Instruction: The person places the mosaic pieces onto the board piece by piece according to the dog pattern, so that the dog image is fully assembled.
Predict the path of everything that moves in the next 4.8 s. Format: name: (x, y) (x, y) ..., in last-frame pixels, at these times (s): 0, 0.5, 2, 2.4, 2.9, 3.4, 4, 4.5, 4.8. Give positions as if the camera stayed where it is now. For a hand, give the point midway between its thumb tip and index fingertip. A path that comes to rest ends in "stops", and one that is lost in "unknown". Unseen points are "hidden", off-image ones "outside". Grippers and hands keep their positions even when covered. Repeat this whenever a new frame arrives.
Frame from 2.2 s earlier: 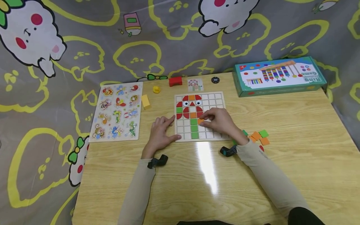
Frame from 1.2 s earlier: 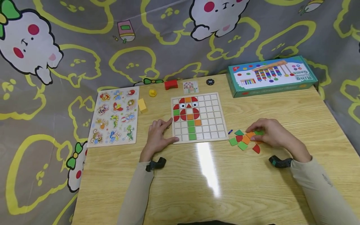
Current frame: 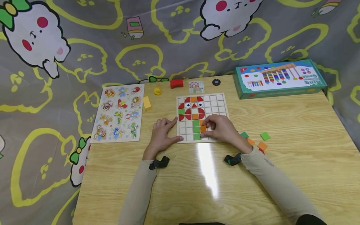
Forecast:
orange square tile: (262, 146) (262, 146) (255, 137) (228, 116) (210, 122) stops
orange square tile: (251, 142) (251, 142) (251, 142) (251, 142) hidden hidden (248, 139) (248, 140) (250, 131)
right hand: (208, 131) (210, 130) (261, 136) (233, 118) (216, 124) (217, 122) (254, 139) (253, 140) (254, 131)

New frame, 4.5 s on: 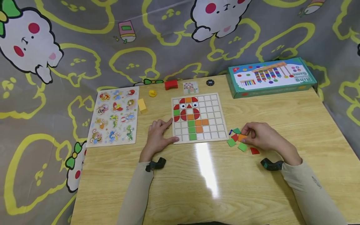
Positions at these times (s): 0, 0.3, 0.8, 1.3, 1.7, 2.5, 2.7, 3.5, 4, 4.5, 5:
orange square tile: (242, 138) (244, 129) (219, 122) (207, 126) stops
dark green quarter-circle tile: (237, 131) (237, 131) (237, 131) (237, 131) (237, 131) (237, 131) (237, 131) (239, 128) (237, 118) (223, 114) (214, 120)
right hand: (248, 138) (248, 130) (225, 123) (213, 127) (212, 128) (224, 122) (236, 125) (243, 129) (242, 120) (229, 114) (220, 119)

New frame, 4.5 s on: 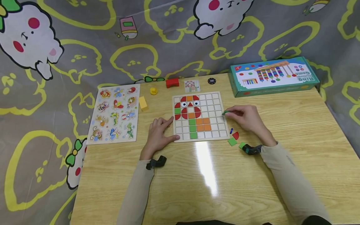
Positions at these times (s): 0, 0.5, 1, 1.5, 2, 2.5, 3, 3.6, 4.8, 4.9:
dark green quarter-circle tile: (224, 113) (215, 119) (213, 120) stops
light green square tile: (232, 141) (232, 141) (232, 141) (232, 141) (232, 141) (234, 143) (225, 126) (214, 127) stops
right hand: (231, 113) (222, 118) (220, 121) (234, 125) (238, 142) (239, 144) (231, 126) (221, 127) (249, 144) (248, 145)

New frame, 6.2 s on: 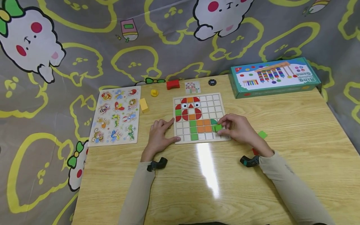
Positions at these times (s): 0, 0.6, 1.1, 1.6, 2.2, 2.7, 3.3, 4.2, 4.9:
red quarter-circle tile: (237, 137) (237, 137) (237, 137) (237, 137) (240, 135) (232, 115) (210, 101) (203, 103) (203, 104)
right hand: (224, 129) (222, 135) (223, 135) (244, 129) (243, 135) (238, 113) (215, 99) (208, 104) (245, 117)

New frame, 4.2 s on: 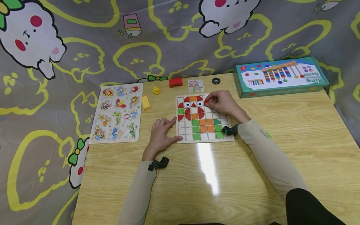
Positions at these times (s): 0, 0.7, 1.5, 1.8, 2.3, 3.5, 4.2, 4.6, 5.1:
light green square tile: (268, 135) (268, 135) (268, 135) (267, 136) (264, 133) (209, 109) stops
red quarter-circle tile: (260, 154) (260, 154) (259, 148) (258, 145) stops
right hand: (211, 103) (250, 117) (262, 149) (268, 136) (268, 133) (215, 108) (245, 119) (260, 141) (258, 144)

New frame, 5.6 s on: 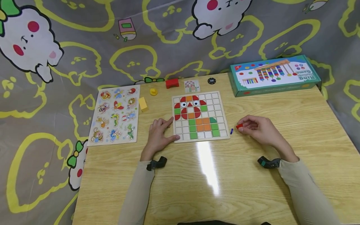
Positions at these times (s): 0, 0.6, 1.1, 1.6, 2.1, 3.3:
red quarter-circle tile: (240, 126) (212, 109) (207, 110) (204, 114) stops
small dark blue stick piece: (232, 131) (232, 131) (232, 131) (232, 131) (232, 131) (225, 118)
right hand: (243, 127) (217, 107) (211, 112) (211, 114) (225, 114) (231, 118)

